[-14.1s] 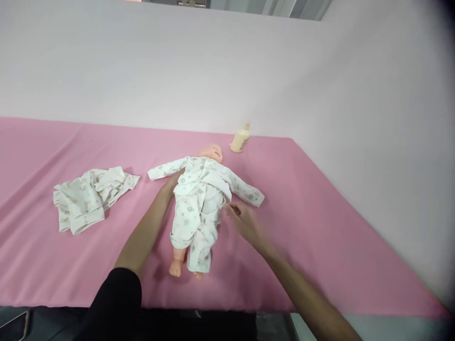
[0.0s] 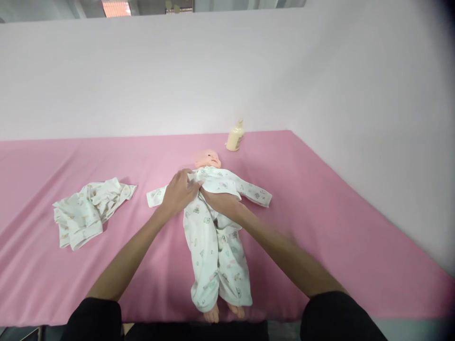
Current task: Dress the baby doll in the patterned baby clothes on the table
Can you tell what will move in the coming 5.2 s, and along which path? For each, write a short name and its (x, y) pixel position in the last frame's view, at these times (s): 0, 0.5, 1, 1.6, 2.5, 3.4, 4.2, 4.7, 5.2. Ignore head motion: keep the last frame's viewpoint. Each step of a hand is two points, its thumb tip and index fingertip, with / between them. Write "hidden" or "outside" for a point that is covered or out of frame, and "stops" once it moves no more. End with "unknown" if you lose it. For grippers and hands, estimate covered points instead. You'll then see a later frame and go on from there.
baby doll: (213, 214) (214, 216) (214, 216) (210, 216) (211, 216) (215, 221) (220, 226) stops
white patterned baby shirt: (213, 183) (214, 184) (214, 182) (212, 183) (211, 184) (209, 182) (211, 186) (216, 186) (225, 182)
left hand: (200, 180)/(193, 173) (198, 199)/(201, 183) (195, 207)/(199, 193) (243, 304)/(231, 280) (246, 325)/(215, 279) (250, 314)/(224, 269) (258, 323)/(228, 272) (253, 337)/(245, 292) (220, 195)/(227, 189)

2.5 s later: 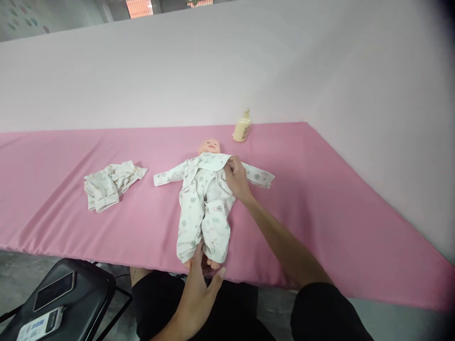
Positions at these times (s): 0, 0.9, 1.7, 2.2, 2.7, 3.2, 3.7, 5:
baby doll: (206, 192) (209, 196) (212, 199) stops
white patterned baby shirt: (208, 165) (207, 163) (209, 168) (213, 167) (219, 163) (219, 163) (218, 171) (216, 173)
left hand: (221, 269)/(204, 240) (225, 262)/(212, 233) (230, 267)/(215, 235) (221, 269)/(223, 245) (215, 175)/(222, 171) (199, 169)/(201, 170) (196, 173)/(202, 172) (204, 188)/(209, 185)
right hand: (226, 161)/(226, 166) (217, 156)/(214, 157) (225, 162)/(230, 151) (229, 163)/(236, 164) (241, 159)/(246, 160) (244, 160)/(250, 162) (239, 184)/(244, 184) (217, 186)/(216, 190)

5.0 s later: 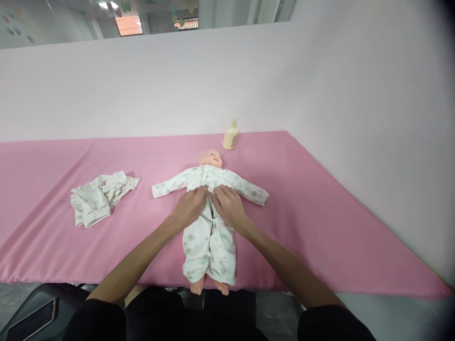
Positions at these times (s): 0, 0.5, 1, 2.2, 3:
left hand: (199, 196)/(204, 193) (205, 210)/(198, 202) (197, 205)/(200, 191) (187, 207)/(192, 197) (174, 195)/(174, 202)
right hand: (212, 194)/(211, 198) (222, 213)/(225, 208) (211, 208)/(210, 200) stops

